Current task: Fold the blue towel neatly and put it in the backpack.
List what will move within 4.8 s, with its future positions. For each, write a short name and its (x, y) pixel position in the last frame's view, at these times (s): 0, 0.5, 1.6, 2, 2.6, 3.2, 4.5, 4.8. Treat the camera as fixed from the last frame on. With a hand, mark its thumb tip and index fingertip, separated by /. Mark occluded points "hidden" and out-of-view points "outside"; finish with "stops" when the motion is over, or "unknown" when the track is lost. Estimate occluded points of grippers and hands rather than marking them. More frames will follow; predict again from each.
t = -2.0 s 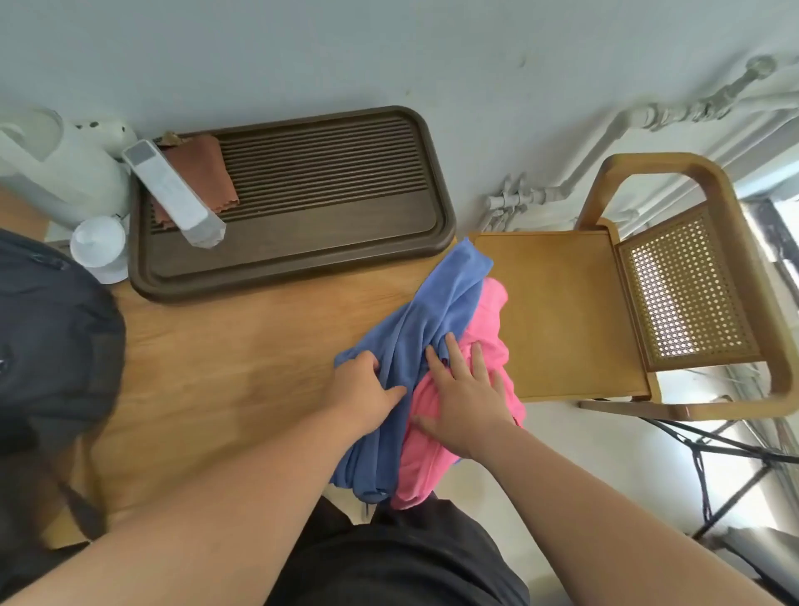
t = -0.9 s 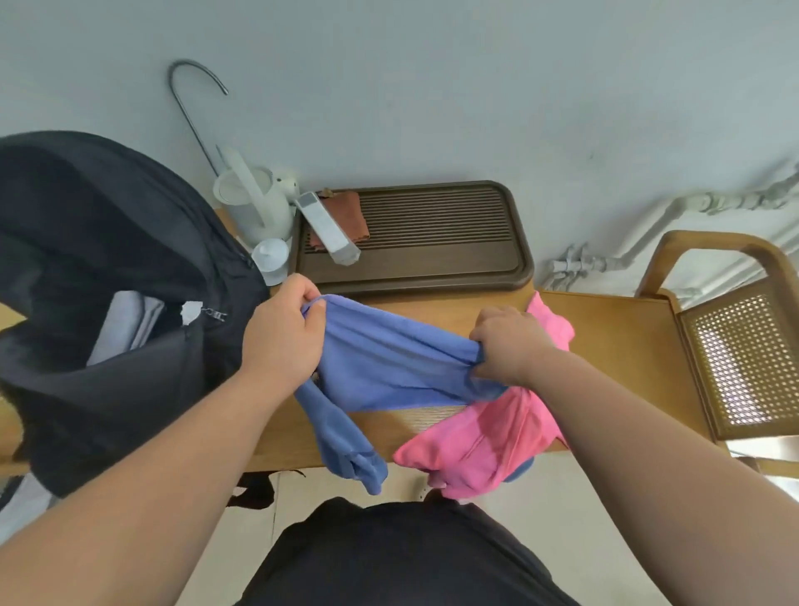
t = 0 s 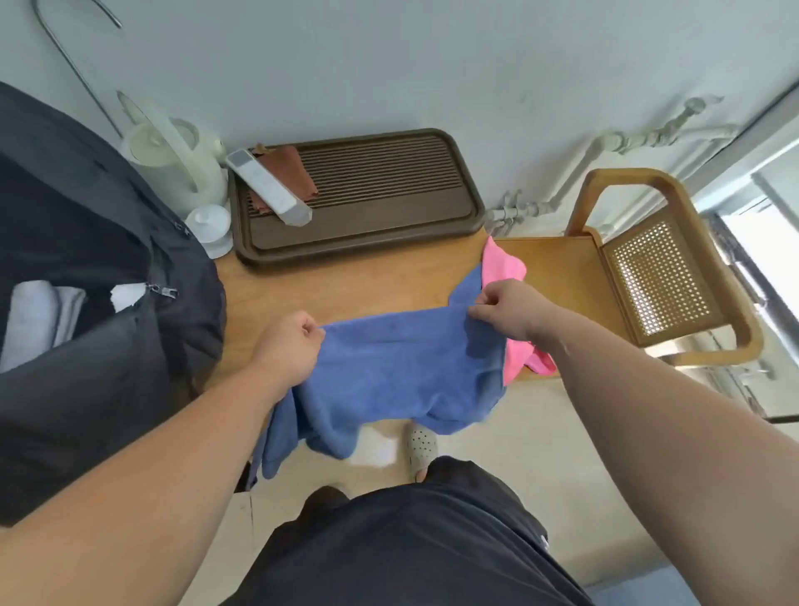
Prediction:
blue towel: (387, 371) (401, 335) (391, 326) (387, 329) (391, 333) (379, 340) (367, 344) (355, 345)
pink towel: (512, 294) (512, 294) (509, 311) (514, 314) (530, 315) (519, 310) (469, 275) (469, 275)
left hand: (317, 328)/(316, 341) (324, 267)/(325, 278) (464, 358)/(433, 318) (463, 375)/(432, 319) (382, 373)/(346, 333) (353, 376)/(308, 347) (294, 378)/(286, 389) (285, 367)/(269, 363)
right hand: (471, 311)/(485, 318) (448, 255)/(453, 258) (492, 355)/(492, 306) (507, 349)/(487, 305) (463, 375)/(452, 334) (498, 333)/(487, 295) (390, 362)/(390, 309) (378, 368)/(366, 316)

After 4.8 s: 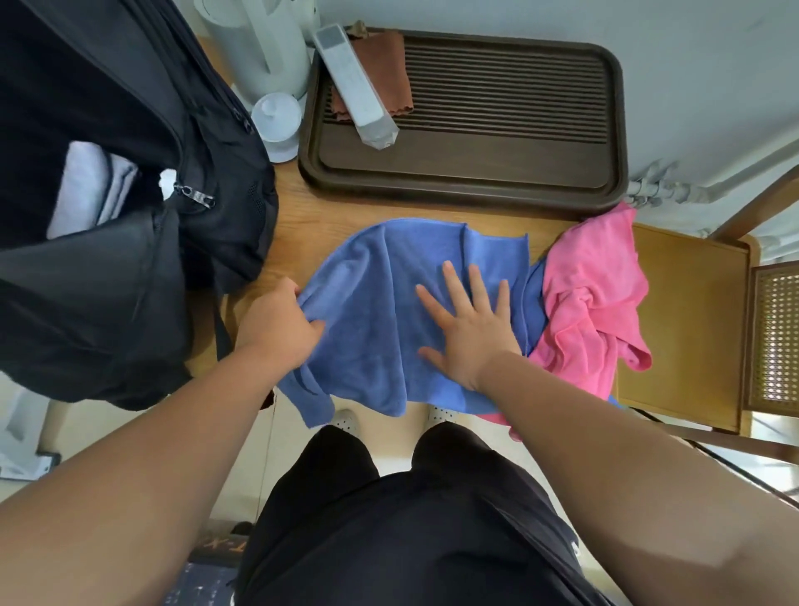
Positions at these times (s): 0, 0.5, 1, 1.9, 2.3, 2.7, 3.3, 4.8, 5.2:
blue towel: (399, 315) (393, 309) (431, 309) (353, 328) (378, 332) (390, 327) (391, 314) (388, 330) (395, 316)
left hand: (316, 316)/(299, 307) (347, 265)/(335, 267) (390, 287)/(385, 275) (254, 336)/(236, 334) (342, 375)/(316, 349) (323, 372)/(321, 363) (408, 393)/(398, 399) (298, 359)/(286, 350) (295, 361)/(301, 354)
right hand: (418, 348)/(423, 284) (398, 364)/(408, 296) (418, 310)/(458, 273) (294, 233)/(313, 245) (328, 239)/(331, 246) (352, 252)/(357, 253) (409, 230)/(412, 256) (315, 237)/(307, 197) (368, 310)/(393, 256)

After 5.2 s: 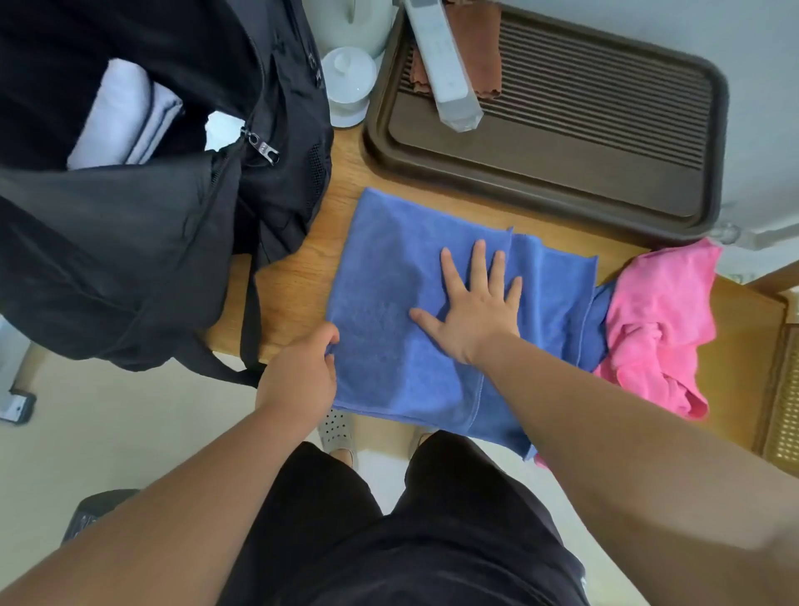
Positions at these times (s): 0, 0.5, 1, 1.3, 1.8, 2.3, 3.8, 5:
blue towel: (443, 319) (412, 298) (418, 292) (422, 294) (423, 306) (423, 306) (452, 314) (461, 317)
left hand: (327, 350)/(335, 343) (318, 345)/(311, 313) (455, 388)/(434, 349) (453, 393)/(431, 357) (428, 408)/(420, 383) (409, 390)/(403, 395) (487, 404)/(478, 407) (454, 300)/(446, 255)
right hand: (415, 307)/(449, 253) (410, 269)/(428, 225) (498, 376)/(503, 346) (507, 393)/(514, 383) (487, 395)/(498, 359) (437, 369)/(457, 277) (553, 297)/(552, 268) (494, 281)/(521, 240)

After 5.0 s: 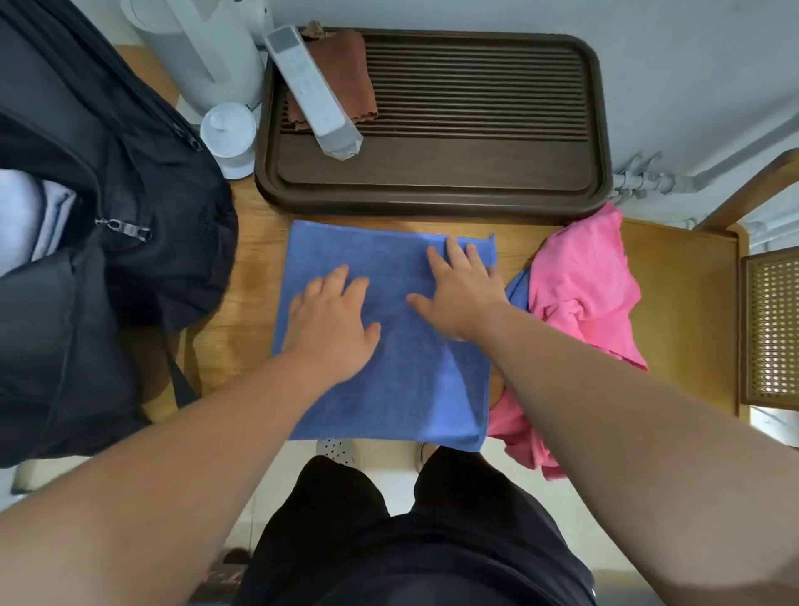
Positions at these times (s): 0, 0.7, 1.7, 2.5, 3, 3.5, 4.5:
blue towel: (390, 335) (380, 343) (370, 322) (366, 333) (370, 331) (356, 329) (411, 331)
left hand: (376, 321)/(362, 279) (319, 250)/(325, 249) (267, 341)/(278, 343) (300, 347)/(291, 337) (343, 340)/(318, 285) (301, 313)/(263, 276) (387, 299)/(380, 277)
right hand: (412, 293)/(433, 247) (448, 280)/(441, 267) (458, 358)/(446, 351) (435, 386)/(442, 371) (379, 337)/(409, 283) (359, 330)/(395, 277) (445, 298)/(430, 316)

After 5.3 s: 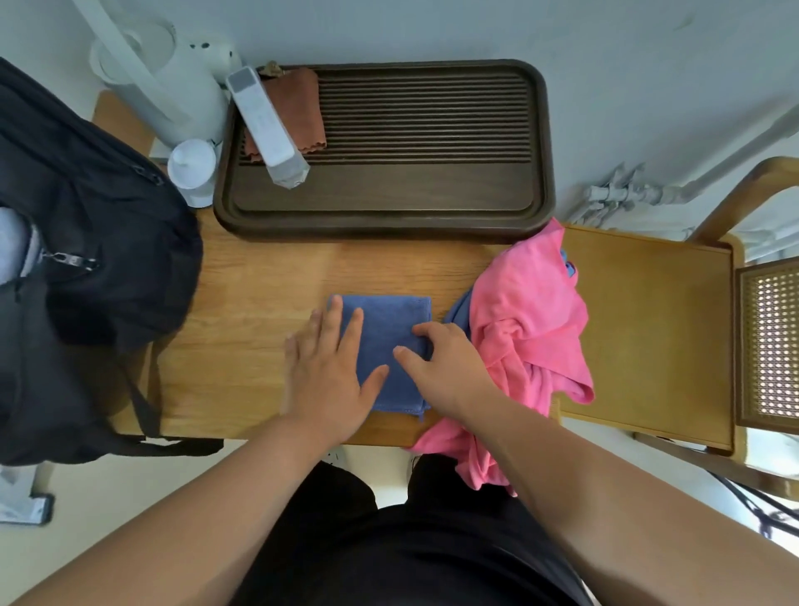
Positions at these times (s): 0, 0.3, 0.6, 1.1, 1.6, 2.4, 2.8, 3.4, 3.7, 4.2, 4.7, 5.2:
blue towel: (385, 350) (375, 352) (368, 365) (355, 390) (344, 347) (328, 359) (333, 372) (110, 224) outside (51, 247) (105, 263) (110, 261)
left hand: (387, 364)/(353, 308) (399, 378)/(360, 320) (364, 388)/(339, 334) (332, 402)/(306, 352) (295, 337)/(292, 329) (309, 401)/(302, 339) (305, 385)/(293, 371) outside outside outside outside outside
right hand: (396, 347)/(413, 325) (375, 336)/(376, 309) (381, 362)/(386, 339) (360, 372)/(336, 309) (353, 326)/(345, 300) (325, 358)/(328, 310) (325, 382)/(323, 360) (30, 186)/(55, 145) outside outside (17, 247)/(75, 206) (45, 320)/(24, 271)

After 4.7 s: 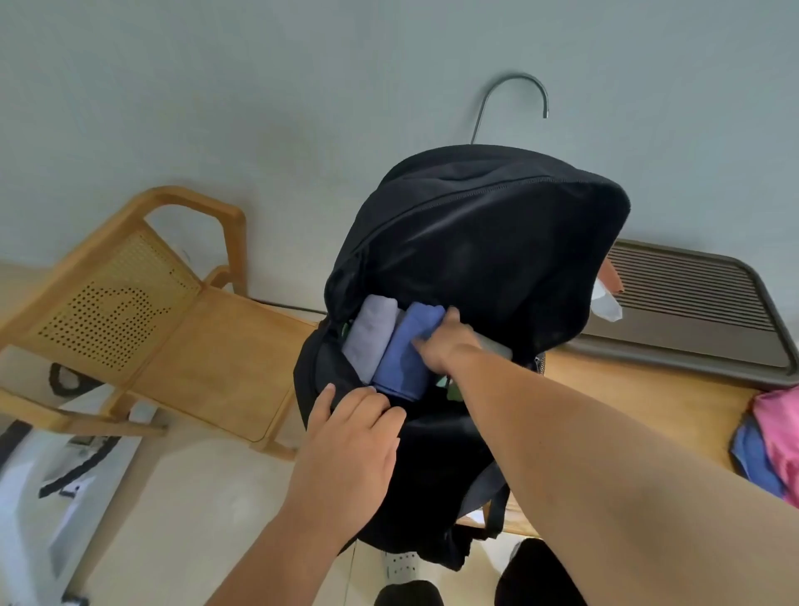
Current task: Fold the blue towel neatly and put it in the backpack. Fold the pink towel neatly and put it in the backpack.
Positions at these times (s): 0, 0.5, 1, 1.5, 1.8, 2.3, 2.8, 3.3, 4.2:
blue towel: (407, 350) (409, 348) (420, 322) (422, 340) stops
pink towel: (782, 431) (782, 431) (782, 431) (782, 431) (798, 495) outside outside outside (727, 556)
left hand: (389, 444)/(396, 421) (389, 436)/(396, 411) (471, 400)/(465, 378) (733, 426)/(707, 392) (794, 484)/(753, 448) outside outside outside (766, 538)/(766, 568)
right hand: (421, 334)/(458, 309) (422, 399)/(393, 352) (449, 358)/(435, 335) (748, 437)/(742, 416) outside outside outside outside outside

